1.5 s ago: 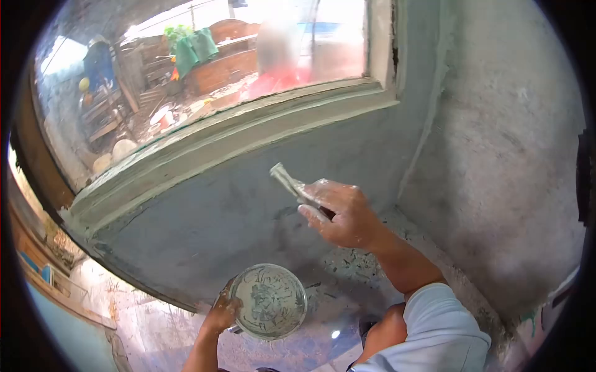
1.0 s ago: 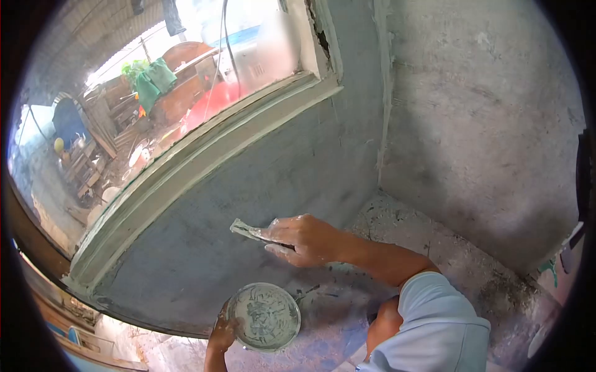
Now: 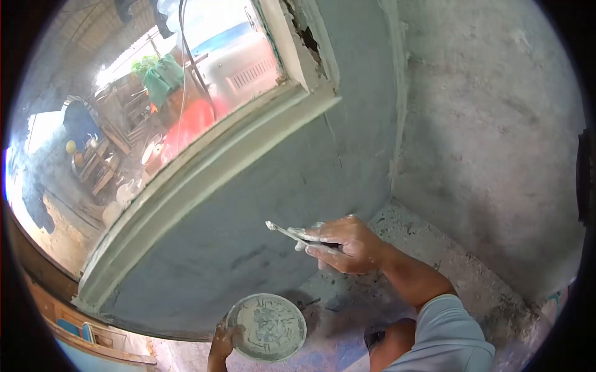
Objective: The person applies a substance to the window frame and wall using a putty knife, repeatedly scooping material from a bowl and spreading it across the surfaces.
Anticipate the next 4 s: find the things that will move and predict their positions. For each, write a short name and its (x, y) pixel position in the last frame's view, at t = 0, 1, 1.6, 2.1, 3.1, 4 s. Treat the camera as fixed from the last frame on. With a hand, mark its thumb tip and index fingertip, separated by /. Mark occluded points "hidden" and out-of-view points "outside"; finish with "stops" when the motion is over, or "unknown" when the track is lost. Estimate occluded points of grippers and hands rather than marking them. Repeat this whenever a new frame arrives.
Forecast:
metal bowl of putty: (266, 327) (267, 325) (268, 324) (246, 304) (260, 296) (248, 307)
putty knife: (296, 236) (353, 105) (330, 121) (318, 274) (324, 299) (302, 315)
left hand: (237, 332)/(235, 317) (246, 335)/(249, 327) (241, 321)/(250, 315) (243, 300)/(266, 283) (245, 299)/(259, 283) (239, 316)/(248, 300)
right hand: (312, 252)/(298, 235) (358, 100)/(344, 109) (320, 126)/(321, 123) (324, 275)/(323, 274) (348, 312)/(342, 299) (362, 142)/(350, 107)

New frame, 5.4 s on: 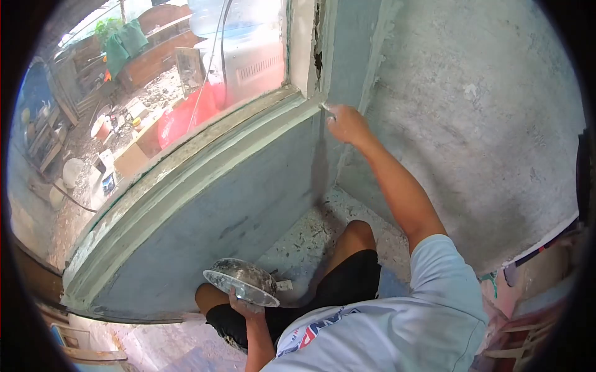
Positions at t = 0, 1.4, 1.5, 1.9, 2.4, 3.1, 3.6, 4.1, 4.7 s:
right hand: (331, 119)/(326, 106) (312, 121)/(312, 119) (311, 124)/(307, 115) (312, 120)/(319, 107) (314, 121)/(314, 112) (304, 126)/(308, 124) (305, 112)/(308, 111) (313, 120)/(325, 102) (310, 107)/(322, 89)

